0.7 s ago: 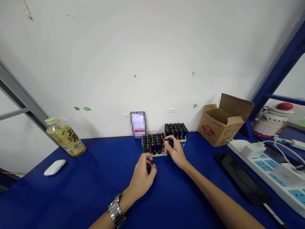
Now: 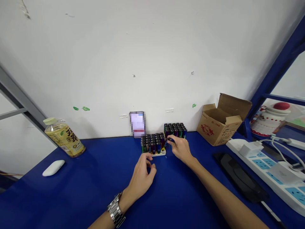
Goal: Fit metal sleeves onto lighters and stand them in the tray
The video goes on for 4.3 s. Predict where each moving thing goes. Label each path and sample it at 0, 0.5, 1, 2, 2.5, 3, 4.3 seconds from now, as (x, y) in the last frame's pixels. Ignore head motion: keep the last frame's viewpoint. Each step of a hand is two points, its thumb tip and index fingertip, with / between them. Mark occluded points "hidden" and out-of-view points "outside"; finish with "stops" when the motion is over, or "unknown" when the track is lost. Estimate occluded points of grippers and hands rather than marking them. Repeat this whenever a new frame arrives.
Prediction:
blue sleeved lighter: (168, 142) (171, 145) (156, 161) (146, 167) (145, 165) (145, 164) hidden
left hand: (153, 163)/(152, 159) (153, 161)/(153, 159) (153, 162)/(156, 160) (153, 163)/(144, 173) (150, 161)/(144, 171) (151, 161)/(146, 171) (149, 160)/(146, 155)
right hand: (169, 140)/(167, 139) (166, 146)/(169, 142) (152, 167)/(150, 145) (166, 142)/(166, 142) (166, 142)/(166, 143) (164, 147)/(165, 143) (164, 144)/(164, 144)

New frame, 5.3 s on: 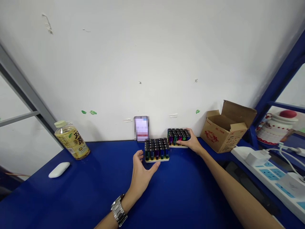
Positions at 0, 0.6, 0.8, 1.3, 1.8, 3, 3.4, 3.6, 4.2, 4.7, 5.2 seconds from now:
white tray of lighters: (157, 151) (161, 146) (172, 139) (174, 138) stops
white slotted lighter tray: (179, 139) (196, 170) (189, 173) (183, 172) (162, 156) stops
bunch of iridescent sleeved lighters: hidden hidden hidden hidden (154, 158) (151, 150) (151, 148) (148, 154) (137, 158) (135, 159) (132, 158)
iridescent sleeved lighter: hidden hidden hidden hidden hidden hidden (150, 149) (150, 149) (148, 145) (134, 164) (129, 168)
left hand: (156, 160)/(142, 150) (162, 151)/(152, 137) (173, 144)/(164, 132) unknown
right hand: (177, 141)/(183, 130) (195, 175)/(200, 156) (189, 181)/(194, 160) (183, 181)/(189, 159) (162, 162)/(168, 145) (160, 160)/(165, 143) (161, 160)/(166, 143) (167, 148)/(170, 136) (149, 146)/(148, 142) (131, 160)/(137, 157) (129, 155)/(129, 146)

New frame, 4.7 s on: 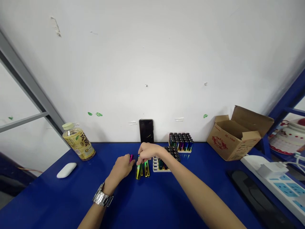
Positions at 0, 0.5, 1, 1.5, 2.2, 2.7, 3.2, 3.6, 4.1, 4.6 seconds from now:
bunch of iridescent sleeved lighters: (142, 169) (139, 167) (148, 160) stops
iridescent sleeved lighter: (139, 169) (133, 171) hidden hidden hidden hidden hidden hidden hidden hidden
bunch of iridescent sleeved lighters: hidden hidden hidden hidden (154, 159) (152, 155) (155, 154) (147, 175) (144, 179) (140, 182)
pair of iridescent sleeved lighters: hidden hidden hidden hidden hidden hidden hidden (162, 152) (154, 163) (156, 193)
left hand: (132, 159)/(130, 163) (131, 158)/(128, 161) (135, 157)/(131, 158) (151, 171)/(149, 154) (155, 157)/(154, 157) (155, 152)/(153, 151) (159, 150)/(155, 151) (152, 168)/(147, 173) (145, 174)/(141, 179) (134, 178)/(135, 175)
right hand: (136, 165)/(142, 162) (133, 159)/(134, 149) (150, 134)/(147, 123) (168, 154)/(168, 141) (170, 169)/(173, 145) (170, 169)/(173, 145) (171, 168)/(174, 145) (161, 152)/(161, 145) (157, 161)/(160, 163) (157, 180)/(155, 174)

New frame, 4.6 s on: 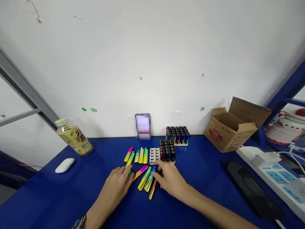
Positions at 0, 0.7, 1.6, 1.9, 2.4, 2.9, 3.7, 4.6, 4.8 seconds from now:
bunch of iridescent sleeved lighters: (136, 175) (133, 177) (139, 175) (132, 165) (132, 165) (132, 165) hidden hidden hidden
bunch of iridescent sleeved lighters: hidden hidden hidden hidden (156, 152) (155, 149) (143, 162) (134, 161) (133, 161)
pair of iridescent sleeved lighters: hidden hidden hidden hidden hidden hidden (164, 144) (140, 160) (139, 161)
left hand: (131, 171)/(132, 168) (129, 166)/(132, 155) (149, 180)/(150, 159) (148, 170)/(147, 153) (159, 150)/(159, 150) (158, 145)/(157, 147) (152, 150)/(145, 155) (130, 152)/(129, 152) (131, 153)/(130, 151)
right hand: (153, 172)/(152, 167) (131, 194)/(131, 169) (176, 162)/(179, 167) (167, 158)/(173, 139) (167, 159)/(171, 139) (167, 159)/(170, 139) (164, 148)/(162, 140) (139, 156)/(142, 152) (138, 157)/(141, 152)

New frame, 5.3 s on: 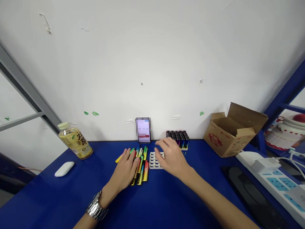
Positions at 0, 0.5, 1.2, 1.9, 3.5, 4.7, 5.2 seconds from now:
white slotted lighter tray: (162, 160) (163, 160) (169, 163) (179, 165) (176, 165) (175, 165) (178, 165)
bunch of iridescent sleeved lighters: hidden hidden (169, 161) (174, 157) hidden (146, 162) (147, 159)
left hand: (136, 161)/(139, 155) (141, 160)/(140, 150) (179, 176)/(175, 148) (177, 149)/(176, 147) unknown
right hand: (157, 149)/(154, 146) (164, 161)/(170, 141) (174, 172)/(171, 151) (180, 170)/(178, 151) (183, 169)/(179, 151) (181, 170)/(180, 149) (185, 176)/(179, 151)

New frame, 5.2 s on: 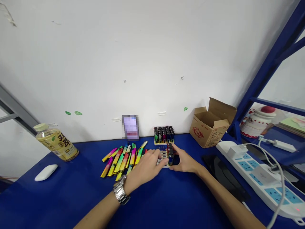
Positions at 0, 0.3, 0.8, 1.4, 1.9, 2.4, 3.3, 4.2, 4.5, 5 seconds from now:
white slotted lighter tray: (163, 158) (161, 157) (161, 157) (163, 158) (165, 164) (167, 162) stops
bunch of iridescent sleeved lighters: (171, 155) (174, 158) (173, 158) (137, 151) (124, 158) (130, 154) (135, 158) hidden hidden hidden
pink and gold metal-sleeved lighter: (109, 155) (109, 155) (109, 155) (109, 155) (109, 155) (109, 155) (109, 155) (108, 153) (143, 152) (162, 145)
left hand: (166, 157)/(161, 160) (179, 163)/(174, 155) (176, 156)/(179, 152) (145, 143)/(142, 144) (127, 151)/(125, 149) (138, 148)/(135, 151) (142, 148)/(139, 147) (107, 151)/(106, 155) (140, 156)/(140, 155) (160, 174)/(164, 171)
right hand: (169, 168)/(165, 146) (171, 172)/(167, 153) (173, 168)/(170, 158) (164, 171)/(164, 152) (173, 169)/(158, 157) (135, 152)/(135, 144) (145, 151)/(145, 150) (162, 158)/(163, 154) (144, 150)/(141, 147) (156, 144)/(160, 148)

